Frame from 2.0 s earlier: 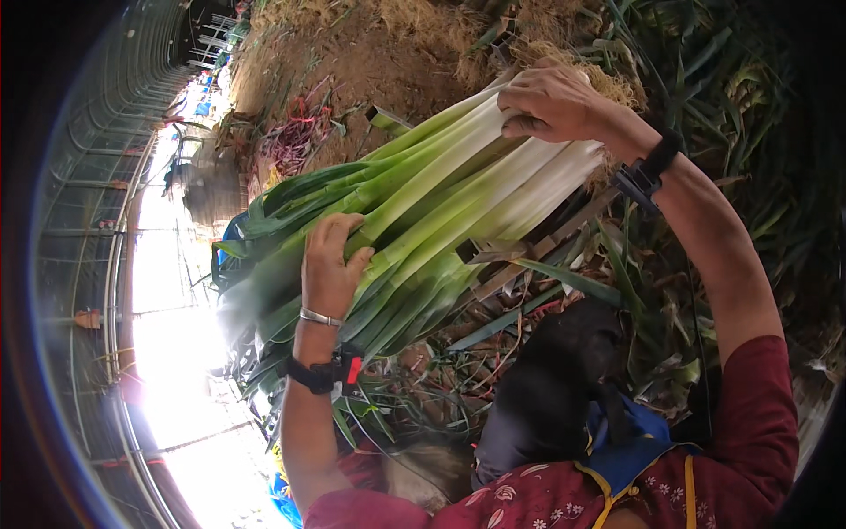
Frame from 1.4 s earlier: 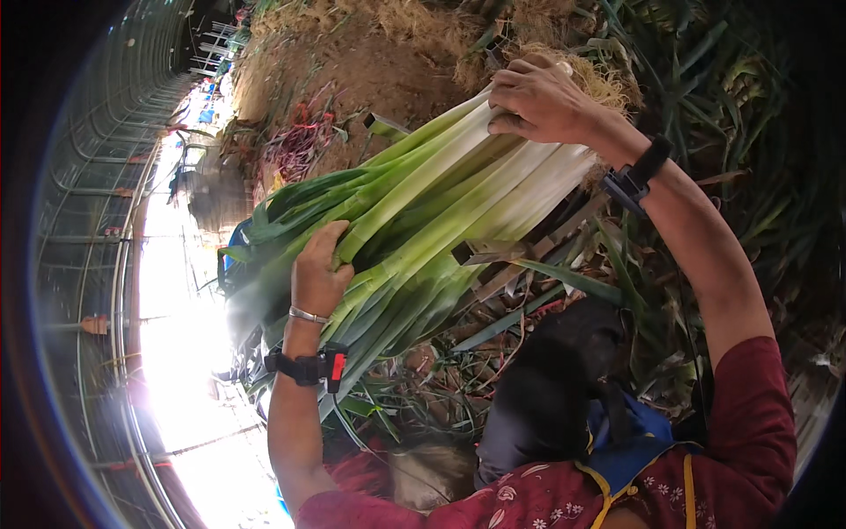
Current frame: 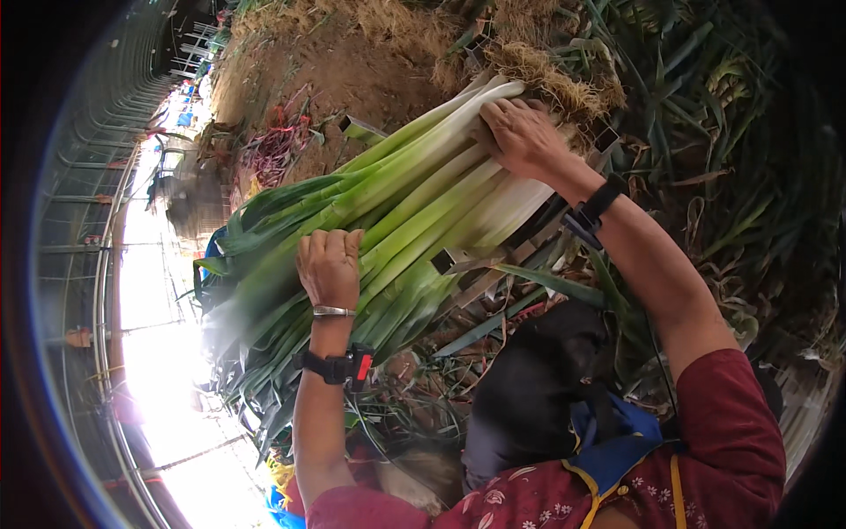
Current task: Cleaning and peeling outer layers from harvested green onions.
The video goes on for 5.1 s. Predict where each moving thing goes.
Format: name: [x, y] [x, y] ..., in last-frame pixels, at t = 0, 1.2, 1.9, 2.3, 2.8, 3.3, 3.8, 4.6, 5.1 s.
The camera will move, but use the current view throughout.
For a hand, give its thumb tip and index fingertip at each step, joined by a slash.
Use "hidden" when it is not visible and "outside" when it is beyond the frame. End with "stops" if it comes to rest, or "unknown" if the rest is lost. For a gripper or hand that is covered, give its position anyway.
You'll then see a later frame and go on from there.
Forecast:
long green onion with white stalk: [407, 168] [407, 168] [407, 168] [406, 173] [408, 176] [408, 199] stops
left hand: [357, 232]/[343, 243] [361, 228]/[348, 243] [343, 230]/[300, 204] [349, 232]/[317, 202] [344, 240]/[322, 220] [352, 255]/[333, 239] [352, 250]/[334, 243] [347, 251]/[331, 242] [358, 253]/[340, 247]
right hand: [481, 133]/[491, 120] [481, 144]/[487, 122] [503, 137]/[474, 100] [506, 131]/[477, 104] [500, 133]/[480, 116] [494, 136]/[486, 122] [506, 134]/[499, 122] [484, 149]/[485, 132] [485, 145]/[493, 129]

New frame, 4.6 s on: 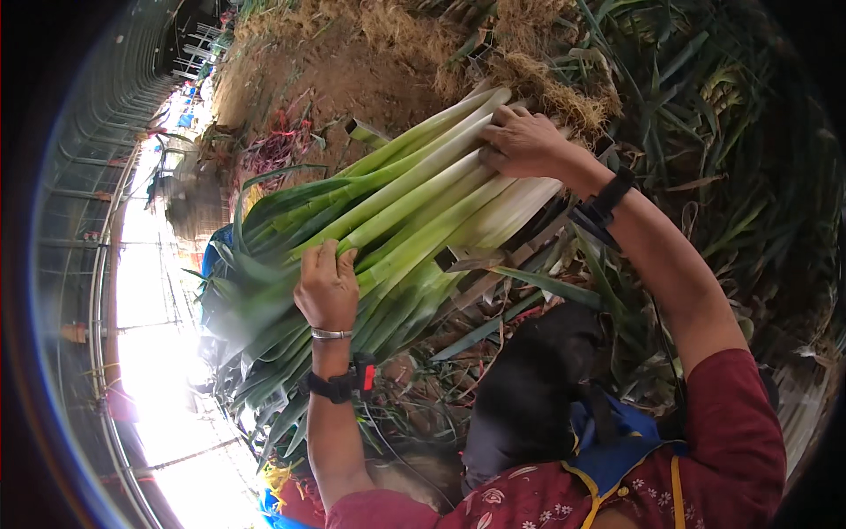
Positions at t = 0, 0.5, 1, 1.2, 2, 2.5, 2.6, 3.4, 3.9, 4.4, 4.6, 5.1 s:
long green onion with white stalk: [412, 201] [412, 202] [418, 206] [421, 201] [422, 193] [414, 185] [415, 184] [424, 199] stops
left hand: [350, 250]/[334, 241] [360, 253]/[343, 247] [365, 258]/[351, 251] [368, 250]/[352, 244] [398, 239]/[400, 226] [400, 238]/[380, 240] [402, 237]/[380, 241] [409, 236]/[365, 224] [410, 236]/[365, 234] [403, 239]/[361, 234] [405, 242]/[364, 238] [403, 226]/[366, 232]
right hand: [484, 154]/[486, 138] [485, 150]/[493, 136] [494, 144]/[492, 136] [494, 141]/[497, 133] [498, 144]/[485, 138] [490, 143]/[482, 140] [488, 146]/[482, 141] [488, 142]/[499, 140] [485, 142]/[496, 139] [486, 141]/[499, 139] [489, 142]/[500, 139] [494, 138]/[499, 132]

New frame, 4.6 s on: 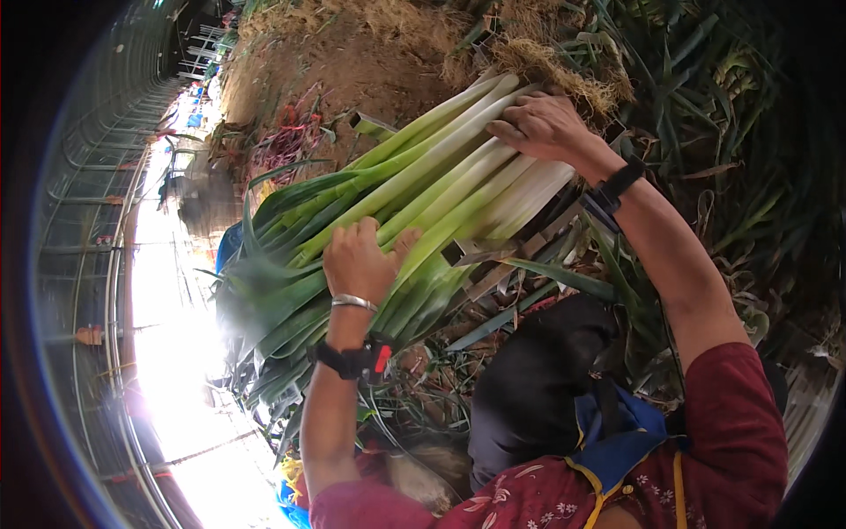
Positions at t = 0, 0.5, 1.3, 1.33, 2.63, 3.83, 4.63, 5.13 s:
long green onion with white stalk: [432, 189] [432, 189] [432, 189] [432, 189] [413, 178] [417, 175] [414, 181] [412, 182]
left hand: [415, 234]/[373, 230] [412, 217]/[375, 224] [405, 214]/[378, 227] [405, 215]/[378, 228] [364, 216]/[351, 201] [371, 220]/[374, 198] stops
right hand: [498, 128]/[510, 125] [503, 124]/[509, 118] [496, 141]/[508, 122] [497, 144]/[508, 123] [506, 126]/[497, 91] [509, 128]/[501, 83] [508, 129]/[503, 103] [511, 131]/[510, 108]

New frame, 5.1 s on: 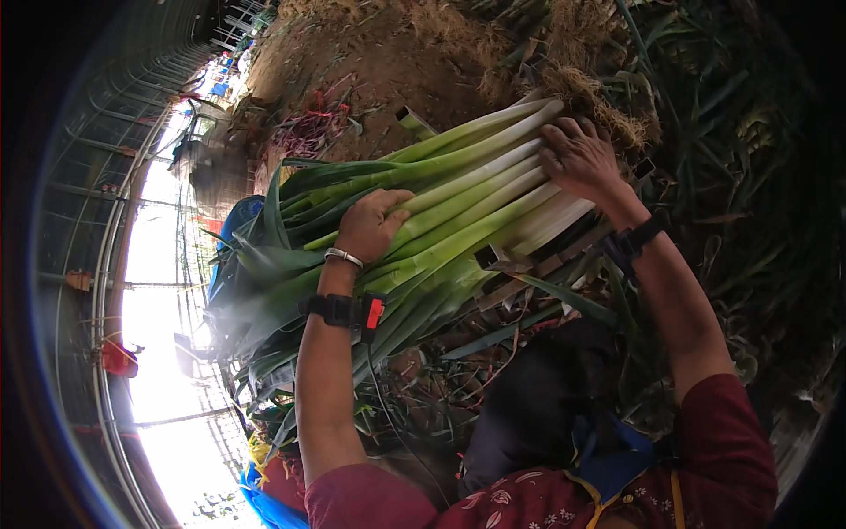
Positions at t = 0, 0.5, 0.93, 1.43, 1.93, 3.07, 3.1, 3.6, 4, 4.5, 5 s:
green onion with long curled leaf: [457, 159] [457, 159] [457, 159] [457, 159] [462, 161] [462, 129] [460, 128] [467, 159] [468, 163] [458, 164] [440, 128]
left hand: [405, 215]/[409, 199] [329, 183]/[342, 179] [447, 189]/[432, 191] [457, 185]/[442, 195] [450, 189]/[440, 187] [455, 195]/[442, 196] [456, 196]/[442, 196] [454, 198]/[437, 195] [442, 198]/[439, 193] [389, 190]/[381, 169] [326, 149]/[332, 124]
right hand: [547, 154]/[549, 132] [549, 153]/[548, 129] [551, 153]/[550, 129] [552, 149]/[551, 125] [482, 156]/[465, 145] [445, 150]/[427, 133] [443, 147]/[424, 130] [459, 173]/[433, 163] [454, 173]/[438, 164] [446, 176]/[436, 161] [454, 140]/[431, 114]

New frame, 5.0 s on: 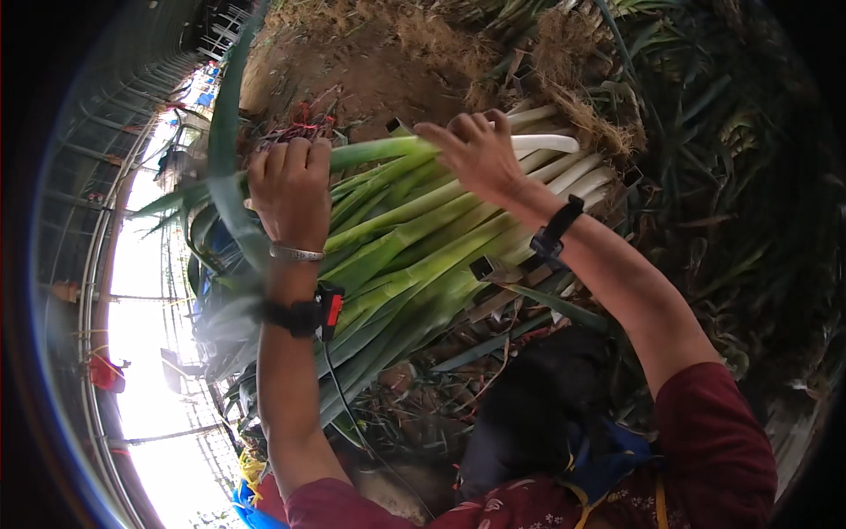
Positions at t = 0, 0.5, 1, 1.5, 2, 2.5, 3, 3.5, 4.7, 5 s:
green onion with long curled leaf: [430, 144] [674, 49] [726, 145] stops
slender green onion with white stalk: [443, 149] [443, 149] [443, 149] [434, 157] [438, 150] [439, 151] [437, 154] [437, 159] [424, 168] [424, 168]
left hand: [314, 165]/[321, 140] [380, 177]/[389, 158] [318, 219]/[302, 185] [362, 211]/[364, 179] [367, 212]/[366, 178] [366, 206]/[365, 187] [370, 209]/[362, 190] [384, 213]/[373, 210] [386, 207]/[377, 199] [334, 221]/[323, 204]
right hand: [440, 156]/[419, 130] [671, 65]/[678, 43] [640, 81]/[636, 67] [496, 149]/[481, 135] [495, 139]/[480, 127] [494, 133]/[480, 127] [488, 140]/[478, 130] [497, 143]/[487, 130] [479, 158]/[476, 145] [477, 160]/[473, 143]

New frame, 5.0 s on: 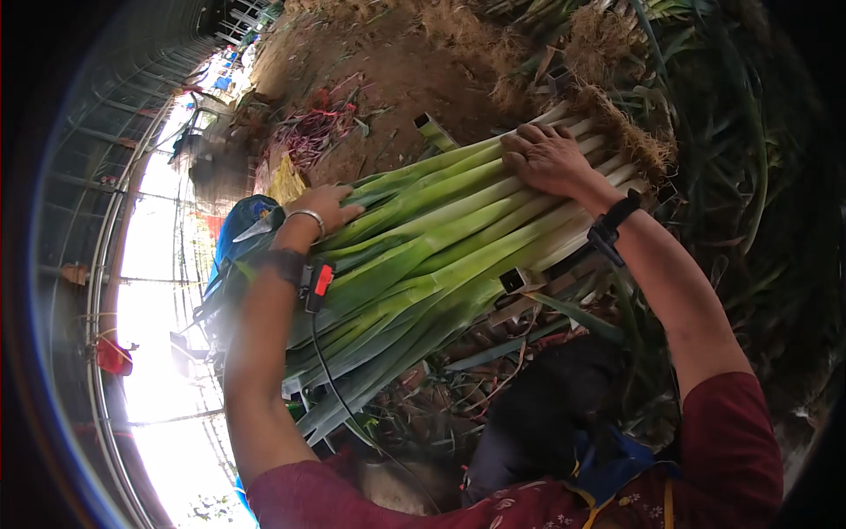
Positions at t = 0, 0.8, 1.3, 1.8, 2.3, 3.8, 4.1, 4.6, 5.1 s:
left hand: [359, 210]/[348, 190] [260, 311]/[261, 311] [226, 257]/[230, 250] [266, 236]/[266, 230] [247, 265]/[245, 259] [353, 183]/[336, 197] [328, 199]/[316, 215] [279, 255]/[280, 251] [296, 215]/[287, 185]
right hand: [514, 156]/[510, 138] [518, 152]/[515, 133] [515, 152]/[512, 132] [517, 155]/[513, 132] [511, 157]/[509, 136] [486, 158]/[486, 135] [483, 158]/[484, 137] stops

